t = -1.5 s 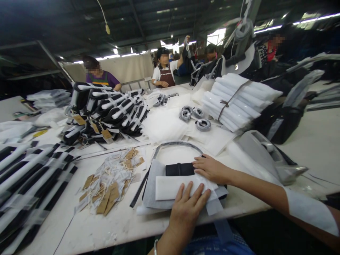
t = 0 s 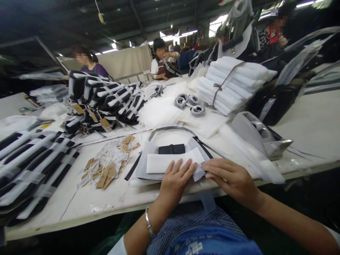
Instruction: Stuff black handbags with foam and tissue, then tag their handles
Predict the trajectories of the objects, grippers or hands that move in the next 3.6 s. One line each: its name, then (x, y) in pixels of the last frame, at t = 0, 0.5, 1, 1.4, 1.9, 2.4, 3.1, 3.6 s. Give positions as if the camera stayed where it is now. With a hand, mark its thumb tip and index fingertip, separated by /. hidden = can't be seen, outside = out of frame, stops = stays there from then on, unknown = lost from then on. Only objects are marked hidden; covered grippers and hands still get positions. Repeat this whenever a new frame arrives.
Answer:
translucent white wrapping strip: (201, 175) (199, 172) (201, 172) (206, 199) (211, 209) (202, 172) (197, 164) (197, 162)
left hand: (190, 176)/(196, 165) (195, 179)/(195, 164) (193, 173)/(197, 167) (193, 173)/(197, 167) (192, 173)/(196, 167) (192, 175)/(196, 170) (190, 170)/(192, 171) (189, 171)/(194, 164)
right hand: (211, 177)/(203, 171) (201, 172)/(198, 169) (213, 176)/(203, 170) (214, 195)/(203, 193) (218, 206)/(205, 202) (206, 165)/(195, 166) (192, 155)/(189, 147) (191, 151)/(190, 147)

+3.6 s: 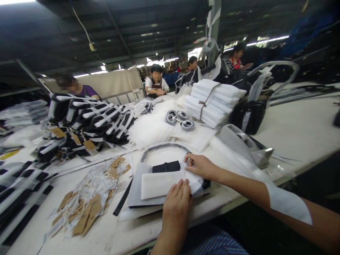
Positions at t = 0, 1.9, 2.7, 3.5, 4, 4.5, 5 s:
left hand: (186, 193)/(191, 184) (186, 194)/(189, 183) (188, 195)/(191, 187) (189, 196)/(193, 192) stops
right hand: (186, 169)/(185, 164) (276, 166)/(274, 169) (239, 183)/(240, 181) (189, 177)/(190, 173) (187, 176)/(186, 166) (181, 166)/(181, 161) (187, 181)/(172, 161)

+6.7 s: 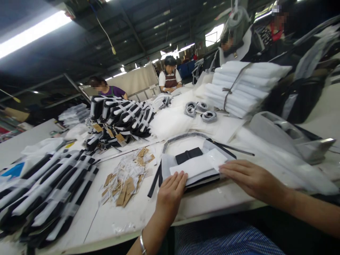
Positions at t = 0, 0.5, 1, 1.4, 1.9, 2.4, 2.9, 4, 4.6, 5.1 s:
black handbag covered with tissue and foam pad: (193, 165) (190, 164) (184, 158) (184, 158) (184, 158) (185, 157) (181, 155) (202, 165) (197, 167) (201, 164)
translucent white wrapping strip: (217, 158) (213, 158) (196, 148) (198, 148) (198, 147) (200, 144) (193, 141) (225, 153) (221, 152) (219, 150)
translucent white wrapping strip: hidden hidden hidden hidden (281, 155) (248, 195) (235, 211) (196, 171) (178, 163) (176, 171)
left hand: (183, 185)/(187, 175) (178, 184)/(186, 174) (177, 184)/(175, 172) (173, 183)/(173, 172) (174, 183)/(175, 171) (174, 183)/(174, 170) (171, 182)/(169, 169) (197, 189)/(202, 178) (201, 187)/(204, 179) (200, 185)/(203, 178)
right hand: (230, 176)/(217, 174) (216, 190)/(212, 183) (201, 176)/(195, 169) (266, 153)/(259, 147) (275, 146)/(275, 149) (243, 175)/(237, 172) (220, 206)/(205, 182) (197, 167)/(191, 167) (169, 152)/(171, 151) (171, 160)/(170, 161)

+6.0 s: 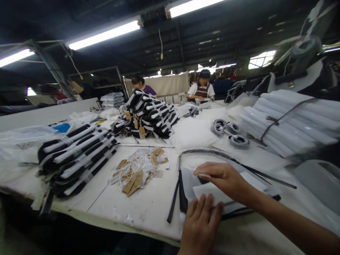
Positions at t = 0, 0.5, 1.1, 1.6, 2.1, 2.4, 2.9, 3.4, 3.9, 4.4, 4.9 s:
translucent white wrapping strip: (255, 183) (253, 186) (253, 184) (249, 178) (250, 184) (253, 186) (254, 188) (253, 187) (255, 190) (258, 193) (252, 188)
translucent white wrapping strip: (195, 184) (212, 212) (215, 204) (211, 204) (216, 232) (216, 244) outside outside outside outside (210, 206)
left hand: (216, 214)/(220, 204) (210, 219)/(210, 209) (207, 218)/(213, 205) (204, 216)/(213, 204) (205, 217)/(213, 206) (205, 218)/(213, 205) (202, 216)/(211, 204) (201, 216)/(212, 204) (213, 234)/(211, 206) (205, 216)/(213, 207) (205, 216)/(210, 210)
right hand: (199, 176)/(193, 176) (218, 217)/(208, 215) (219, 201)/(211, 199) (193, 179)/(191, 183) (236, 246)/(224, 227) (226, 253)/(210, 243) outside outside outside outside (210, 190)/(204, 194)

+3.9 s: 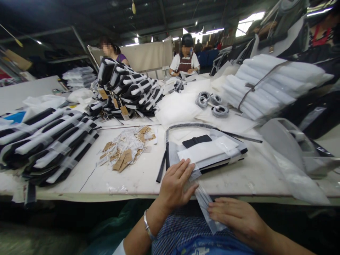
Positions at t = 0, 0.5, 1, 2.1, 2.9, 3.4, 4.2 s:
translucent white wrapping strip: (208, 210) (211, 211) (193, 165) (189, 160) stops
left hand: (195, 184)/(194, 165) (189, 173)/(195, 166) (189, 173)/(193, 168) (187, 170)/(191, 168) stops
right hand: (224, 220)/(211, 218) (226, 219)/(213, 215) (193, 153)/(188, 156) (185, 149)/(185, 147) (327, 130)/(332, 142) outside outside

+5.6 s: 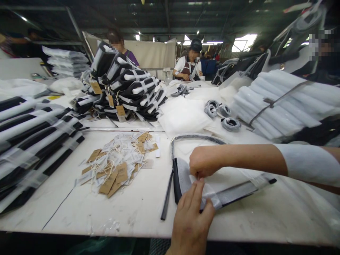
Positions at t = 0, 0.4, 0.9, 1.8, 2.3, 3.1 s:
translucent white wrapping strip: (256, 178) (254, 176) (247, 172) (247, 170) (247, 169) (257, 178)
translucent white wrapping strip: (208, 192) (205, 191) (204, 190) (204, 187) (202, 187) (205, 190)
left hand: (209, 206)/(210, 202) (208, 206)/(210, 201) (207, 202)/(210, 202) (206, 198)/(209, 201) (206, 199)/(209, 202) (209, 207)/(211, 203)
right hand: (201, 179)/(199, 178) (200, 184)/(200, 174) (195, 178)/(195, 169) (193, 175)/(191, 164) (190, 169)/(189, 164) (193, 174)/(184, 161)

